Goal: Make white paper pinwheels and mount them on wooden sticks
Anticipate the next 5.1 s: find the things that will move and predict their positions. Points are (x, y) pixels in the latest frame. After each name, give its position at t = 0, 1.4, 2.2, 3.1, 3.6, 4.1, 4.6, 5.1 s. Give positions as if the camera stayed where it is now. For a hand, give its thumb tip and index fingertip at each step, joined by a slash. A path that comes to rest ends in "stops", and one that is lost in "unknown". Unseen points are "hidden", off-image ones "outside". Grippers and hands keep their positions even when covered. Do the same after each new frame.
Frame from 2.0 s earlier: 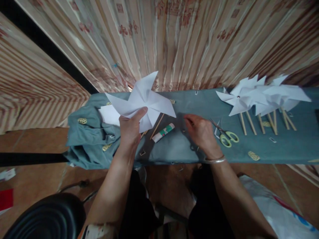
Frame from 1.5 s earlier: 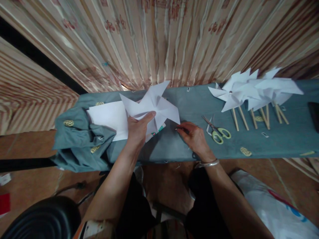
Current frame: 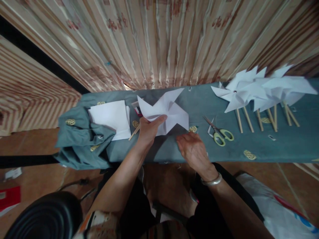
white paper pinwheel: (165, 114) (200, 130) (198, 131) (198, 131) (197, 129) (193, 128) (195, 131) (194, 134)
left hand: (168, 115)/(163, 114) (202, 133)/(195, 129) (201, 135)/(197, 132) (200, 135)/(197, 133) (199, 136)/(197, 135) (197, 135)/(192, 132) (198, 136)/(191, 127) (196, 139)/(189, 133)
right hand: (178, 140)/(177, 142) (205, 136)/(203, 135) (204, 137)/(205, 136) (203, 137)/(204, 135) (202, 135)/(201, 135) (199, 133)/(200, 135) (208, 132)/(207, 125) (199, 139)/(200, 137)

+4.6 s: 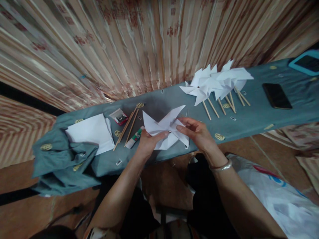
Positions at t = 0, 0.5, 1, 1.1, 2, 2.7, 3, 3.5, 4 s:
white paper pinwheel: (167, 129) (167, 131) (167, 131) (167, 131) (167, 134) stops
left hand: (170, 132)/(165, 126) (169, 135)/(165, 131) (168, 135)/(164, 132) (168, 134)/(164, 132) (167, 135)/(164, 132) (167, 134)/(162, 133) stops
right hand: (176, 127)/(176, 122) (169, 135)/(172, 132) (169, 135)/(171, 133) (169, 135)/(171, 133) (168, 135)/(170, 132) (167, 135)/(168, 132) (167, 136)/(168, 133) stops

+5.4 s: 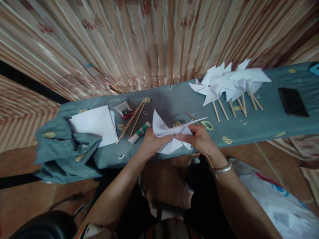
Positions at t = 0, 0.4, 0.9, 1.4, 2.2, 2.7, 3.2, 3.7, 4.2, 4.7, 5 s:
white paper pinwheel: (173, 134) (170, 132) (173, 130) (172, 135) (193, 141) (186, 162) (183, 165) (190, 158) (189, 154) stops
wooden stick: (136, 122) (136, 122) (136, 122) (135, 119) (136, 139) (156, 155) (163, 149) (173, 156) stops
left hand: (173, 136)/(170, 131) (171, 135)/(168, 134) (147, 121)/(150, 121) (135, 121)/(138, 117) (140, 130)/(146, 129) (166, 152)/(157, 126) (170, 153)/(172, 141) (175, 154)/(178, 157) (173, 152)/(175, 153) (175, 154)/(173, 152) (176, 155)/(174, 152)
right hand: (174, 137)/(175, 135) (171, 136)/(171, 133) (176, 132)/(176, 129) (175, 138)/(175, 135) (192, 141)/(193, 138) (189, 165)/(189, 158) (189, 168)/(186, 160) (203, 157)/(195, 153) (203, 155)/(197, 149) stops

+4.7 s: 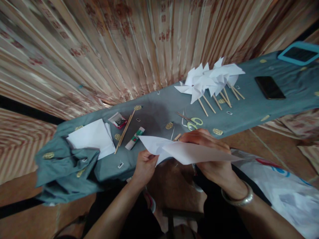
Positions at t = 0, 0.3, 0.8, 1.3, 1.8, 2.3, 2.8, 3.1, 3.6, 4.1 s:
white paper pinwheel: (175, 150) (175, 149) (174, 147) (172, 137) (158, 146) (165, 144) stops
wooden stick: (162, 153) (162, 154) (162, 161) (162, 167) (160, 177) (169, 173) stops
left hand: (168, 152)/(167, 152) (168, 153)/(167, 151) (170, 155)/(168, 153) (168, 161)/(166, 162) (167, 170)/(163, 160) (175, 165)/(170, 157) (172, 162)/(175, 165) (174, 162)/(176, 166) (174, 161)/(175, 162) (173, 161)/(175, 163)
right hand: (188, 148)/(182, 144) (188, 147)/(181, 144) (186, 146)/(180, 144) (173, 139)/(173, 137) (162, 146)/(165, 145) (168, 144)/(170, 142) (168, 144)/(168, 141) (168, 143)/(169, 140) (168, 143)/(170, 140) (167, 142)/(169, 138)

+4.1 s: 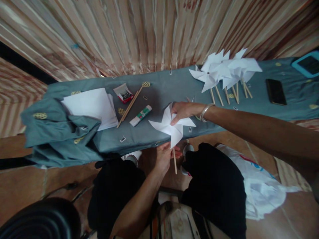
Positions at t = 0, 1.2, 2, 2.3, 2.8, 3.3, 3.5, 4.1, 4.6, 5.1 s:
white paper pinwheel: (171, 124) (170, 124) (170, 125) (170, 124) (170, 124) (169, 124) (170, 124) (173, 123) (170, 100) (172, 83)
wooden stick: (174, 151) (174, 149) (178, 149) (181, 148) (175, 150) (170, 150) (172, 151) (172, 151) (173, 134) (174, 114)
small metal thumbtack: hidden hidden hidden hidden hidden hidden hidden (173, 123) (170, 100) (172, 83)
left hand: (179, 142)/(177, 144) (178, 143)/(181, 146) (180, 142)/(184, 145) (182, 142)/(185, 144) (177, 143)/(181, 145) (174, 144)/(178, 147) (175, 144)/(179, 146) (177, 144)/(179, 145) (179, 124)/(179, 126) (179, 106)/(179, 109)
right hand: (172, 125)/(173, 121) (171, 125)/(175, 123) (171, 125)/(173, 123) (171, 126)/(172, 123) (171, 125)/(173, 123) (171, 126)/(173, 123) (171, 125)/(173, 123) (171, 120)/(179, 119) (198, 96)/(194, 95) (187, 107)/(185, 115)

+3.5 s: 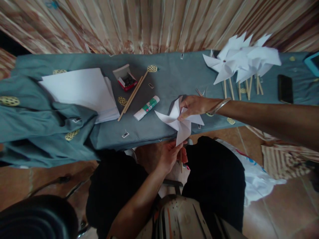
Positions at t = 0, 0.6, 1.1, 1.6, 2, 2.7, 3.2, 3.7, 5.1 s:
white paper pinwheel: (178, 119) (184, 118) (189, 90) (191, 67) (182, 59) (191, 68) (197, 68) (198, 68) (187, 65)
wooden stick: (180, 149) (182, 148) (188, 131) (189, 108) (183, 101) (189, 106) (194, 106) (194, 105) (186, 104)
small metal thumbtack: hidden (184, 118) (189, 90) (191, 67) (182, 59) (191, 68) (197, 68) (198, 68) (187, 65)
thin white strip: hidden hidden hidden hidden (192, 108) (206, 97) (205, 101) (207, 102) hidden
left hand: (186, 142)/(188, 143) (189, 143)/(188, 142) (198, 121)/(193, 122) (196, 99)/(194, 101) (187, 95)/(187, 96) (198, 98)/(194, 100) (203, 100)/(199, 101) (203, 100)/(198, 102) (195, 97)/(189, 99)
right hand: (179, 120)/(180, 117) (183, 114)/(190, 114) (223, 87)/(214, 86) (204, 100)/(199, 109) (204, 99)/(194, 108) (218, 92)/(209, 96) (214, 93)/(204, 99) (213, 97)/(208, 95) (191, 107)/(184, 111)

